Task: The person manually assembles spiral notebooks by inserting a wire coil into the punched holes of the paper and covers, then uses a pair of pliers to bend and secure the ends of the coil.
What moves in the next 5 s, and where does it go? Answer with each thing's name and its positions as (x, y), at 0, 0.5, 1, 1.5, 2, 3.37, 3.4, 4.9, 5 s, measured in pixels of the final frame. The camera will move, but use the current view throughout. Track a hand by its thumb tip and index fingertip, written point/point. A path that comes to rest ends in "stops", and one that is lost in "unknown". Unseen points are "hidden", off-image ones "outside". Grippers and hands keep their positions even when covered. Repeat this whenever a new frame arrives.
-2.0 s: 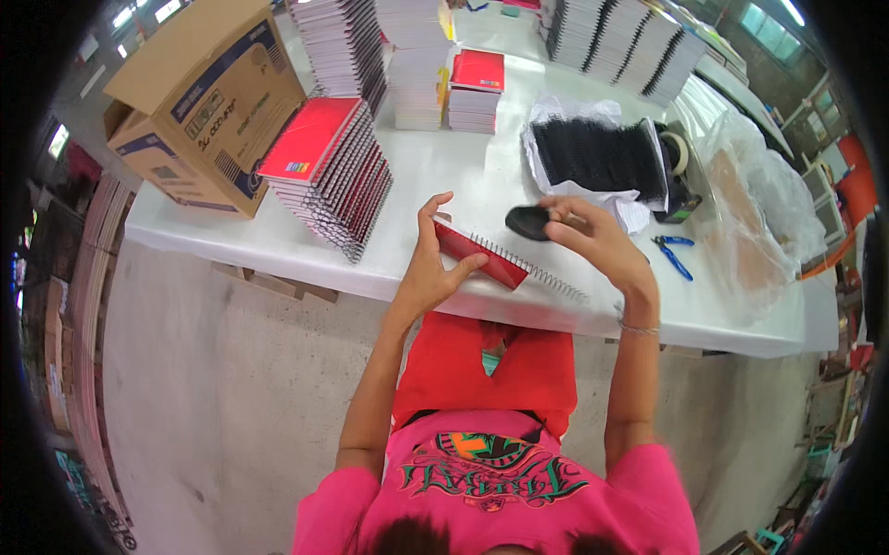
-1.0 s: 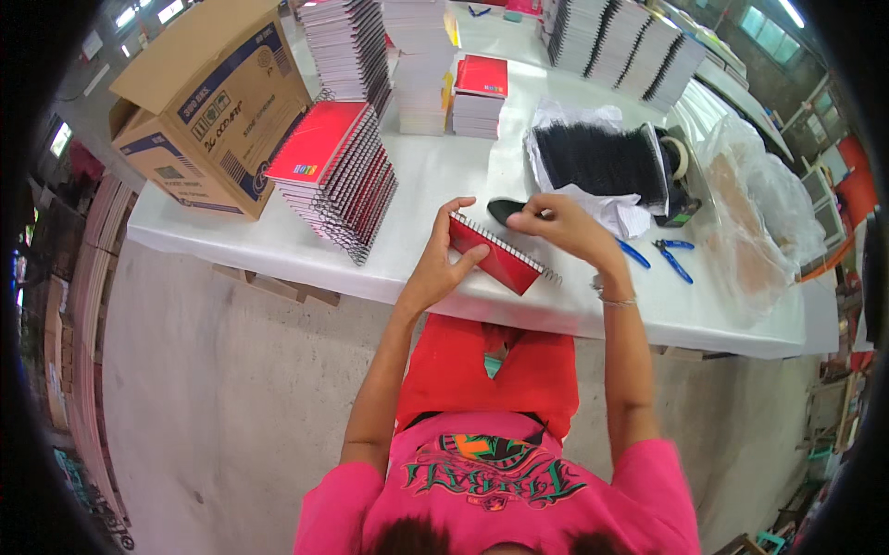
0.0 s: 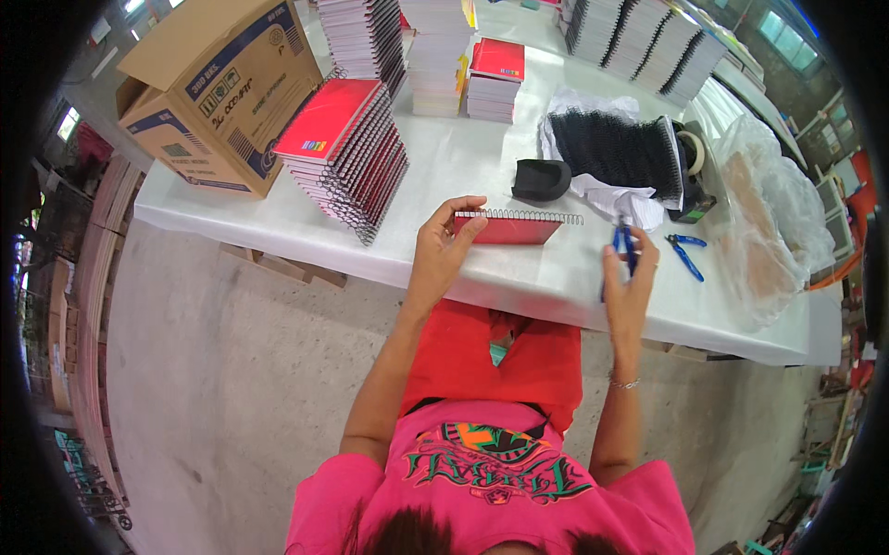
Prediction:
red notebook: (507, 228) (514, 226) (515, 223) (381, 104) (291, 104) (330, 124) (323, 126) (329, 114) (329, 114)
red notebook: (497, 60) (497, 60) (497, 60) (497, 60) (497, 60) (491, 55) (487, 57) (498, 238) (486, 238)
blue-handled pliers: (622, 250) (479, 256) (486, 284) (604, 233) (613, 237) stops
black wire coil: (518, 215) (518, 215) (518, 211) (365, 63) (314, 88) (356, 124) (351, 125) (353, 117) (353, 117)
left hand: (483, 220)/(483, 204) (468, 232)/(478, 217) (466, 238)/(475, 219) (326, 120)/(315, 112) (312, 38)/(335, 47) (374, 67)/(394, 75) (370, 65)/(392, 68) (533, 261)/(502, 229) (523, 255)/(489, 229)
right hand: (607, 249)/(630, 229) (475, 281)/(497, 241) (475, 282)/(480, 271) (604, 241)/(613, 222) (576, 168)/(575, 164) (497, 83)/(500, 74) (495, 83)/(498, 76) (684, 155)/(687, 126) (662, 154)/(661, 130)

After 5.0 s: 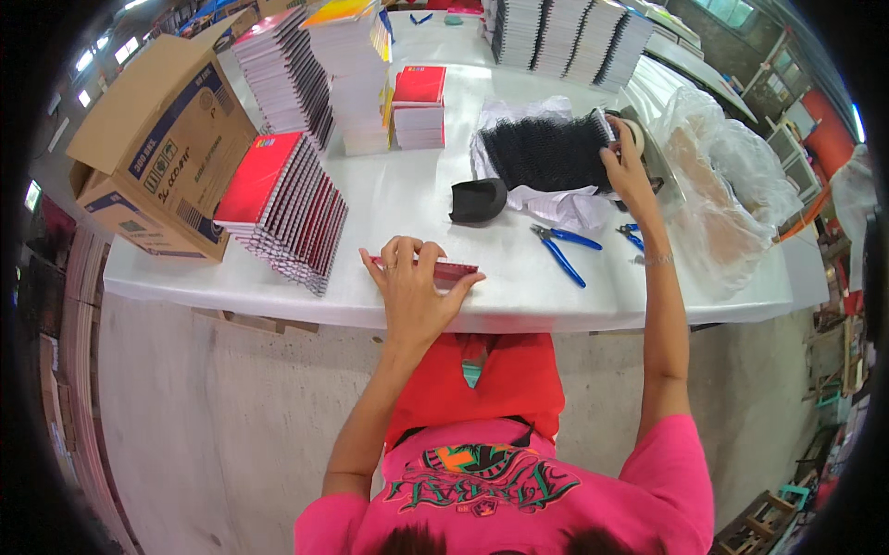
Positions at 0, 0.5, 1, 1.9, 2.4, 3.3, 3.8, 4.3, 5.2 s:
black rubber pad: (478, 201) (478, 201) (478, 201) (478, 201) (478, 201) (517, 225) (507, 228) (506, 232) (498, 228)
black wire coil: (606, 129) (522, 252) (511, 260) (505, 255) (497, 247) (514, 296) (518, 290) (519, 283) (497, 267)
left hand: (476, 279)/(438, 259) (486, 272)/(447, 256) (487, 269)/(448, 255) (483, 267)/(447, 250) (468, 260)/(446, 238) (449, 276)/(406, 240) (461, 275)/(417, 226) (463, 275)/(412, 217) (449, 260)/(428, 222)
right hand: (605, 149)/(601, 125) (519, 262)/(508, 244) (509, 264)/(501, 254) (503, 256)/(503, 256) (493, 250)/(497, 244) (532, 216)/(527, 244) (505, 261)/(522, 250) (520, 254)/(525, 244) (516, 235)/(519, 231)

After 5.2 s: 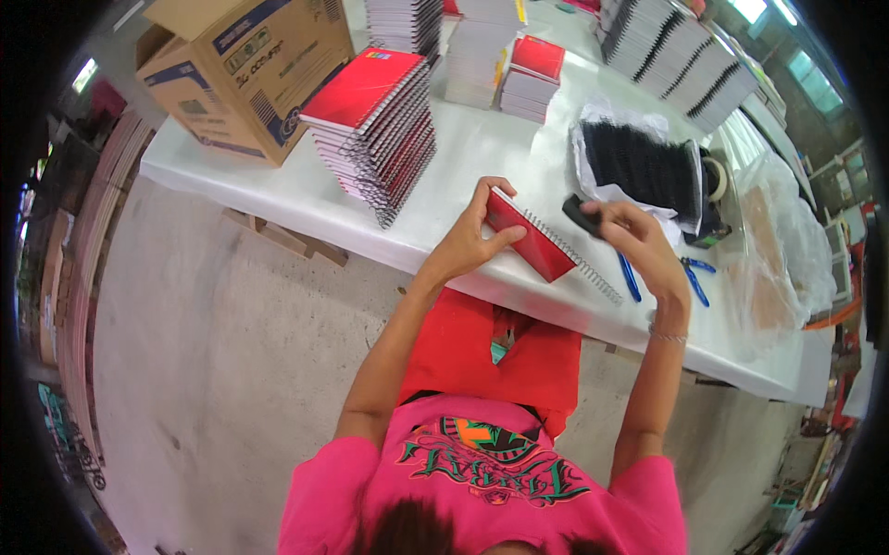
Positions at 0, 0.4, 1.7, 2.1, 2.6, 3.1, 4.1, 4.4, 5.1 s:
red notebook: (529, 236) (531, 239) (541, 236) (537, 234) (543, 231) (544, 229) (353, 80) (356, 84) (364, 80)
blue-handled pliers: (629, 271) (629, 271) (627, 255) (578, 258) (513, 260) (534, 279) (622, 252) stops
black wire coil: (569, 253) (561, 251) (555, 225) (556, 224) (554, 217) (548, 215) (325, 61) (330, 65) (334, 66)
left hand: (522, 232)/(511, 189) (521, 236)/(516, 190) (519, 222)/(518, 210) (514, 223)/(519, 210) (492, 232)/(516, 212) (504, 231)/(519, 209) (305, 75)/(297, 82) (309, 81)/(305, 91) (449, 113)/(429, 100)
right hand: (600, 227)/(598, 225) (571, 223)/(591, 216) (620, 270)/(644, 245) (558, 277)/(591, 245) (500, 287)/(531, 248) (554, 263)/(515, 281) (613, 263)/(632, 242) (613, 263)/(634, 242) (621, 244)/(633, 226)

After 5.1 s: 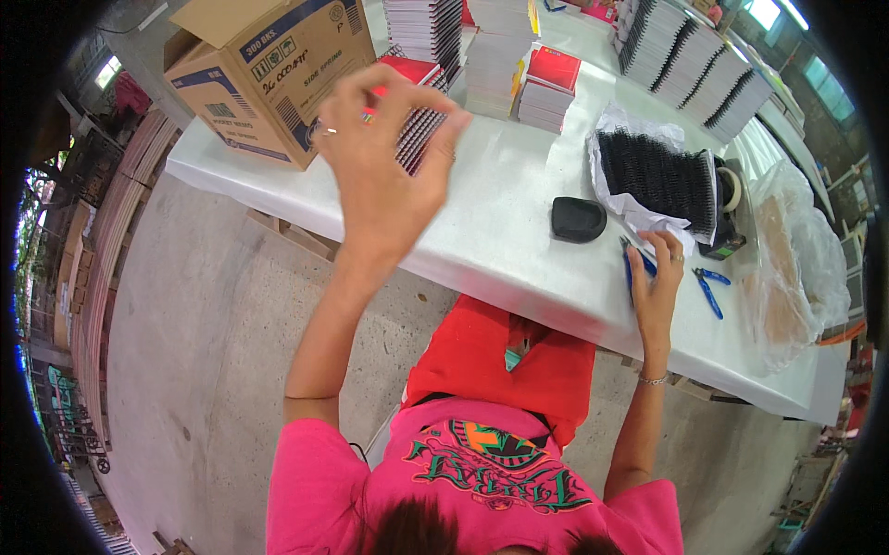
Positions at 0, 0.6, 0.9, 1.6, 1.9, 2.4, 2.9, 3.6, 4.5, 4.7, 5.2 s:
red notebook: (553, 68) (553, 68) (553, 68) (553, 68) (553, 68) (553, 68) (553, 68) (553, 68) (559, 71) (577, 83) (575, 229)
blue-handled pliers: (635, 261) (676, 271) stops
left hand: (459, 123)/(439, 110) (555, 255)/(553, 241) (555, 279)/(559, 269) (561, 254)/(562, 244) (557, 267)/(566, 260) (543, 304)/(548, 294) (562, 326)/(574, 318) (478, 179)/(497, 111) (464, 258)/(491, 166) (458, 239)/(482, 170) (480, 242)/(468, 175)
right hand: (634, 253)/(645, 235) (603, 197)/(599, 172) (561, 193)/(538, 147) (558, 144)/(531, 163) (574, 144)/(530, 165) (529, 201)/(521, 203) (548, 188)/(537, 205) (603, 98)/(602, 114) (571, 80)/(571, 89) (589, 90)/(585, 96) (606, 235)/(605, 233)

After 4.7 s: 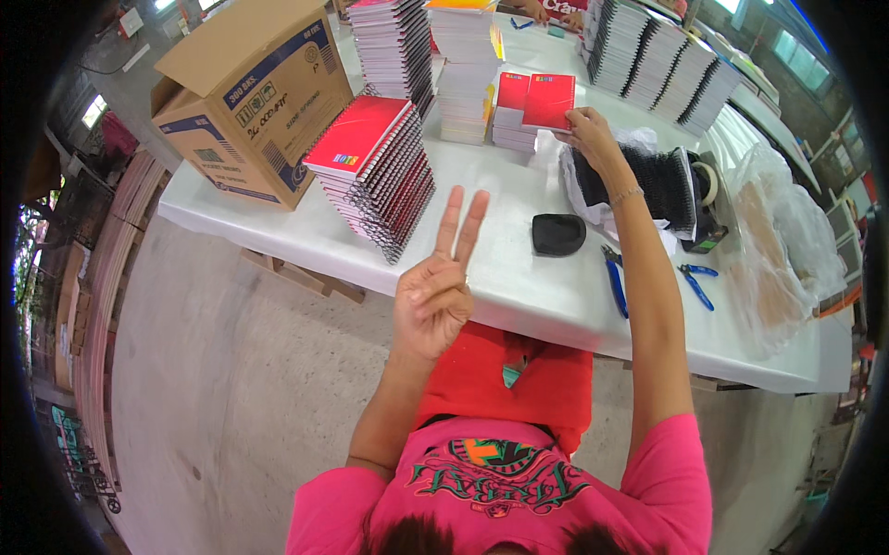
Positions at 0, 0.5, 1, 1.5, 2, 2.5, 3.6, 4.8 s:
red notebook: (549, 101) (555, 247) (563, 237) (573, 257) (542, 265) (543, 263) (543, 258) (512, 268)
black rubber pad: (558, 234) (558, 234) (558, 234) (558, 234) (558, 234) (558, 234) (558, 234) (578, 276)
black wire coil: hidden hidden hidden hidden (671, 166) (677, 163) (593, 277) (581, 307)
left hand: (445, 266)/(463, 198) (467, 267)/(451, 203) (480, 277)/(484, 223) (528, 262)/(560, 237) (519, 270)/(533, 248) (579, 282)/(548, 255) (568, 277)/(545, 256) (527, 277)/(500, 236)
right hand: (562, 106)/(560, 111) (589, 247)/(588, 244) (601, 234)/(597, 224) (598, 231)/(595, 224) (653, 173)/(657, 166) (667, 170)/(661, 151) (588, 282)/(588, 268) (595, 281)/(602, 284)

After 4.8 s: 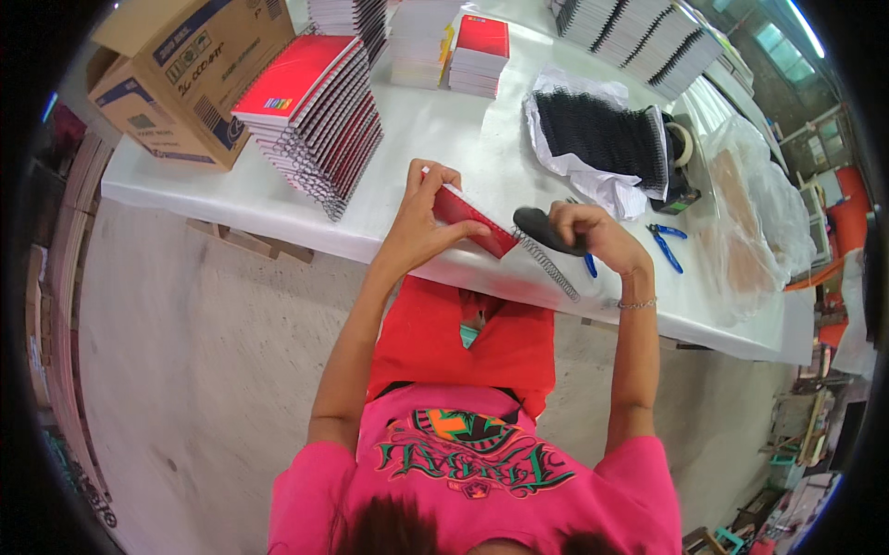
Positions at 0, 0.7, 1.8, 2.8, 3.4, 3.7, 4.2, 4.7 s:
red notebook: (474, 221) (483, 219) (492, 219) (492, 220) (495, 207) (499, 211) (506, 213) (510, 210)
black rubber pad: (546, 230) (549, 205) (546, 207) (503, 187) (522, 186) stops
blue-handled pliers: (588, 253) (588, 253) (588, 253) (588, 253) (586, 229) (618, 229) (468, 236) (469, 249)
black wire coil: (546, 264) (556, 273) (545, 243) (518, 227) (510, 195) (515, 201) (516, 201) (518, 193)
left hand: (484, 231)/(455, 186) (491, 229)/(462, 177) (472, 208)/(464, 168) (476, 205)/(482, 160) (472, 202)/(469, 184) (474, 200)/(474, 188) (460, 205)/(472, 190) (463, 204)/(475, 187)
right hand: (561, 236)/(568, 240) (550, 216)/(568, 215) (549, 213)/(564, 217) (511, 193)/(528, 204) (571, 214)/(587, 194) (604, 234)/(630, 220) (458, 256)/(490, 220) (452, 255)/(473, 239)

